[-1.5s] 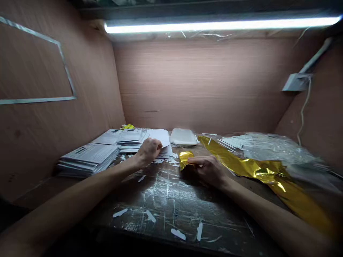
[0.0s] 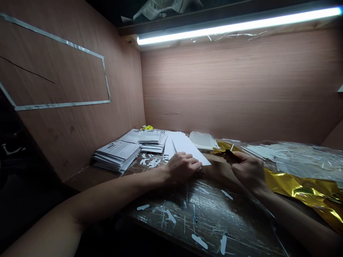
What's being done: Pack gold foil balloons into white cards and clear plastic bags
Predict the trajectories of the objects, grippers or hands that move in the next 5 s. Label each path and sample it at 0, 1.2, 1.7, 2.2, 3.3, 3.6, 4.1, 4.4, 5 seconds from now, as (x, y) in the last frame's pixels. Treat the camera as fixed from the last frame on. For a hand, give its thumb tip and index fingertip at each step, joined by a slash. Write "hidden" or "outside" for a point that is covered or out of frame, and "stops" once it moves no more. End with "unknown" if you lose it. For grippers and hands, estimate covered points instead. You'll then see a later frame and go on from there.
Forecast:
small folded gold foil balloon: (229, 155) (203, 175) (200, 174) (204, 164) (204, 165) (204, 165) (207, 164) (205, 164) (203, 166)
white folding card with printed back: (189, 150) (198, 159) (198, 163) (202, 168) stops
left hand: (196, 165)/(195, 169) (215, 195)/(205, 177) (189, 158)/(189, 153) (198, 149)/(201, 159) (209, 170)/(203, 173) (209, 170)/(204, 173) (204, 165)/(206, 166) (200, 162)/(205, 160) (200, 164)/(204, 164)
right hand: (225, 156)/(226, 158) (203, 186)/(199, 178) (204, 185)/(202, 180) (218, 173)/(206, 170) (215, 165)/(209, 151) (216, 164)/(210, 150) (220, 162)/(211, 155) (219, 165)/(211, 160) (215, 171)/(206, 163)

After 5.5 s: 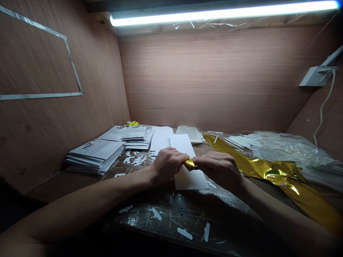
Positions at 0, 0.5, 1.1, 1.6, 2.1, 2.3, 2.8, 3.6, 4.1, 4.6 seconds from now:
small folded gold foil balloon: (190, 163) (190, 158) (182, 155) (191, 169) (185, 173) (184, 173) (184, 180) (181, 184) stops
white folding card with printed back: (187, 162) (187, 162) (187, 162) (183, 158) (182, 159) (185, 160) (182, 160) (180, 165) stops
left hand: (184, 161)/(189, 163) (186, 158)/(188, 160) (189, 157)/(189, 158) (175, 152)/(172, 148) (177, 153)/(171, 146) (181, 155)/(175, 148) (177, 156)/(178, 149) (177, 165)/(179, 160) (180, 162)/(180, 158) (177, 160)/(177, 152)
right hand: (197, 165)/(191, 163) (197, 159)/(195, 150) (194, 165)/(182, 163) (193, 182)/(198, 179) (187, 187)/(192, 183) (184, 188)/(190, 184) (187, 198)/(191, 193) (179, 207)/(181, 196) (181, 190)/(176, 194) (179, 205)/(177, 193)

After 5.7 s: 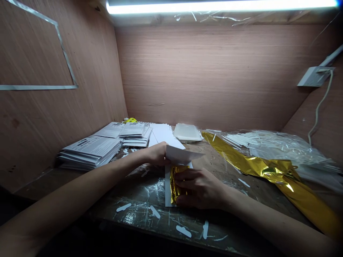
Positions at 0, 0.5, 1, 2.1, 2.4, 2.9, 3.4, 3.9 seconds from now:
small folded gold foil balloon: (178, 184) (180, 192) hidden hidden hidden hidden hidden hidden
white folding card with printed back: (180, 166) (183, 178) (178, 184) (189, 153) (190, 155) (190, 154) (192, 151) (192, 150)
left hand: (169, 163)/(180, 163) (170, 168)/(182, 170) (178, 191)/(181, 168) (174, 148)/(171, 150) (174, 154)/(171, 151) (174, 154)/(176, 151) (175, 147)/(176, 147) (180, 154)/(179, 144)
right hand: (178, 202)/(175, 191) (181, 196)/(195, 198) (184, 194)/(188, 192) (196, 154)/(194, 156) (196, 156)/(193, 156) (197, 155)/(195, 156) (199, 152)/(196, 153) (198, 152)/(197, 156)

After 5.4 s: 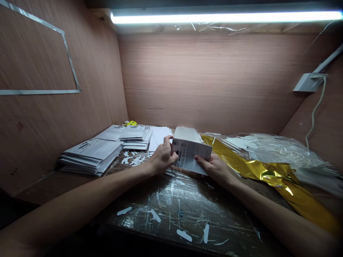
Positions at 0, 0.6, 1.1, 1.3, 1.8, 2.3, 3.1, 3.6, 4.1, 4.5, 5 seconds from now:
white folding card with printed back: (191, 156) (193, 154) (199, 145) (201, 144) (200, 143) (199, 147) (199, 147) (196, 151) stops
left hand: (175, 154)/(175, 139) (170, 147)/(174, 142) (175, 147)/(176, 148) (180, 152)/(182, 144) (179, 153)/(181, 141) (178, 153)/(180, 142) (180, 156)/(182, 137) (181, 166)/(184, 154) (184, 169)/(183, 157) (189, 167)/(187, 154) (188, 154)/(191, 155)
right hand: (195, 157)/(197, 164) (198, 155)/(198, 162) (202, 148)/(200, 151) (204, 147)/(201, 148) (204, 147)/(201, 149) (202, 152)/(201, 149) (200, 154)/(198, 152) (198, 158)/(195, 157) (198, 160)/(193, 159) (198, 160)/(194, 156) (196, 161)/(194, 159)

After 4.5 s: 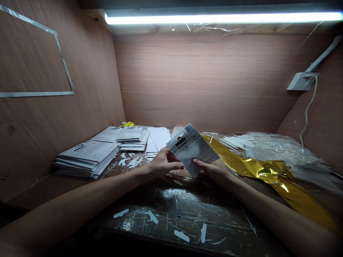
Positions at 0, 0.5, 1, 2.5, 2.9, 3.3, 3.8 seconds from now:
small folded gold foil balloon: hidden hidden hidden (186, 173) (186, 173) (183, 179) (185, 167)
white folding card with printed back: (192, 150) (191, 152) (194, 147) (181, 163) (170, 159) (178, 177) (178, 177)
left hand: (186, 168)/(184, 154) (185, 154)/(188, 155) (176, 146)/(175, 149) (176, 153)/(174, 155) (166, 146)/(155, 129) (167, 160)/(180, 150) (173, 167)/(171, 166)
right hand: (194, 160)/(191, 156) (193, 161)/(191, 159) (196, 155)/(194, 154) (198, 152)/(199, 156) (195, 159)/(187, 150) (189, 171)/(184, 156) (197, 161)/(196, 148)

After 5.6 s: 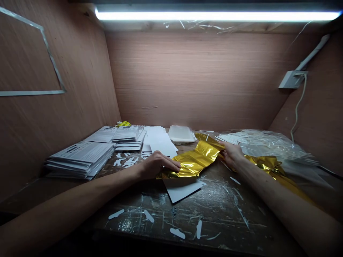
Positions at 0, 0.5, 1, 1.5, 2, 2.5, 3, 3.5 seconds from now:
small folded gold foil balloon: (194, 160) (186, 163) (186, 159) (185, 166) (185, 164) (185, 162) (183, 164) (182, 165)
left hand: (174, 168)/(180, 173) (175, 179)/(181, 174) (173, 177)/(181, 173) (175, 179)/(181, 177) (175, 175)/(178, 176) (172, 177)/(178, 175) (172, 177)/(178, 176) (171, 181)/(178, 176)

